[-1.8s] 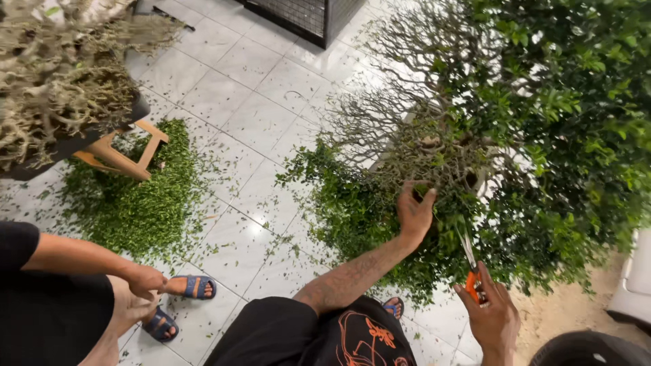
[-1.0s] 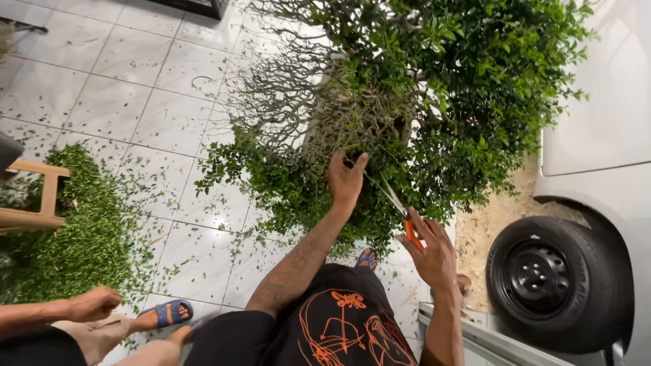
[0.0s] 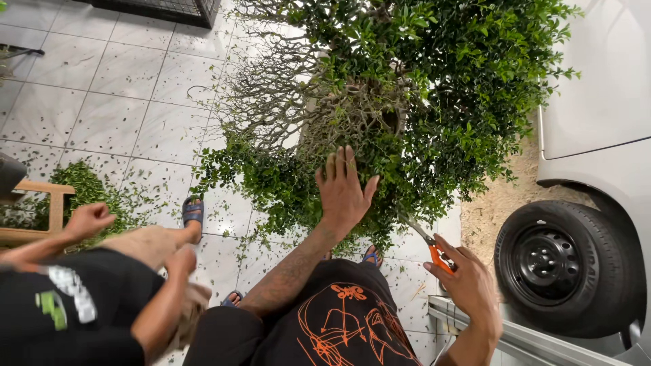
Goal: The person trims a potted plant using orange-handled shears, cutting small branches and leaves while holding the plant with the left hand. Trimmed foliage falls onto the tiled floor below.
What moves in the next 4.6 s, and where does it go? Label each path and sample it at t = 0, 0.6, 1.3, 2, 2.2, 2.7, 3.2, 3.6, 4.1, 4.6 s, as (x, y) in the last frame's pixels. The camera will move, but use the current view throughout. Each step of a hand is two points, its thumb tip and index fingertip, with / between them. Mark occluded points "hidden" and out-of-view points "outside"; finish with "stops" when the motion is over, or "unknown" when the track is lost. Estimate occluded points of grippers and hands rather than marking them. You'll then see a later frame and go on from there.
orange-handled shears: (430, 243) (414, 202) (401, 180) (397, 175) (404, 178) (401, 176) (399, 174) (407, 180) (421, 207) (405, 187)
left hand: (377, 176)/(348, 148) (387, 196)/(383, 167) (380, 199)/(383, 170) (377, 200)/(380, 172) (376, 201)/(380, 171) (377, 200)/(380, 172) (374, 201)/(379, 172) (375, 201)/(380, 172) (383, 190)/(376, 152) (378, 192)/(378, 167)
right hand: (425, 263)/(437, 235) (411, 227)/(421, 200) (397, 201)/(410, 179) (399, 195)/(401, 172) (407, 196)/(412, 176) (401, 192)/(409, 178) (402, 194)/(407, 177) (409, 200)/(415, 177) (418, 227)/(428, 201) (397, 207)/(411, 184)

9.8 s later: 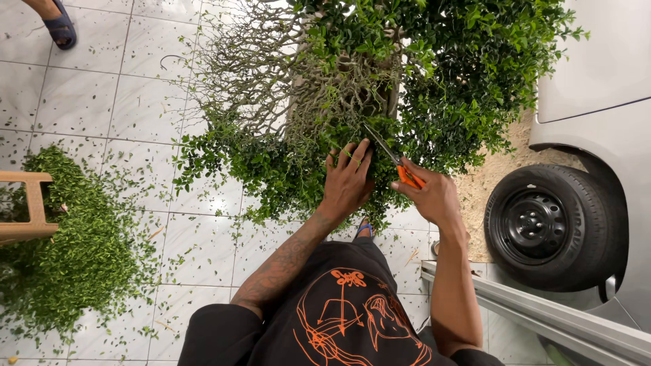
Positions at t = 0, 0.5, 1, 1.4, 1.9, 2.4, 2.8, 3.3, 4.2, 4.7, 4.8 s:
orange-handled shears: (400, 166) (399, 167) (402, 177) (398, 177) (404, 183) (403, 176) (400, 174) (400, 174) (406, 175) (401, 164) (401, 164)
right hand: (388, 187)/(398, 162) (391, 189)/(401, 167) (400, 198)/(408, 176) (395, 196)/(404, 171) (398, 207)/(410, 181) (395, 197)/(409, 174) (392, 196)/(407, 174) (391, 197)/(406, 174) (404, 194)/(416, 170) (401, 184)/(411, 160) (401, 184)/(411, 160)

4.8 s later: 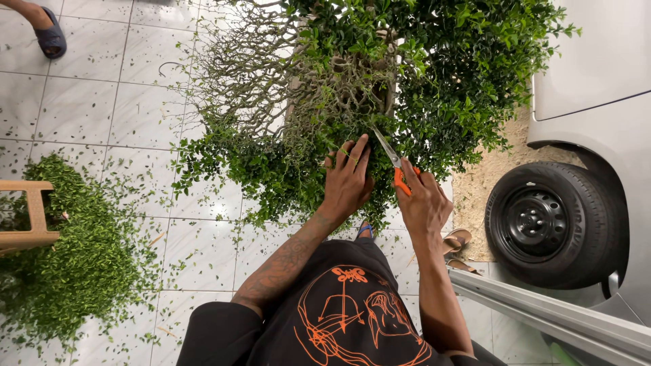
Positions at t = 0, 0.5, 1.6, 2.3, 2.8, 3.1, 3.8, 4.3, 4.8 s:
orange-handled shears: (397, 164) (395, 167) (397, 182) (398, 176) (401, 175) (396, 177) (394, 176) (402, 180) (399, 179)
right hand: (397, 183)/(407, 159) (384, 189)/(399, 167) (392, 205)/(404, 180) (393, 196)/(406, 174) (392, 196)/(411, 173) (383, 199)/(400, 174) (381, 198)/(396, 175) (387, 202)/(406, 178) (391, 203)/(407, 177)

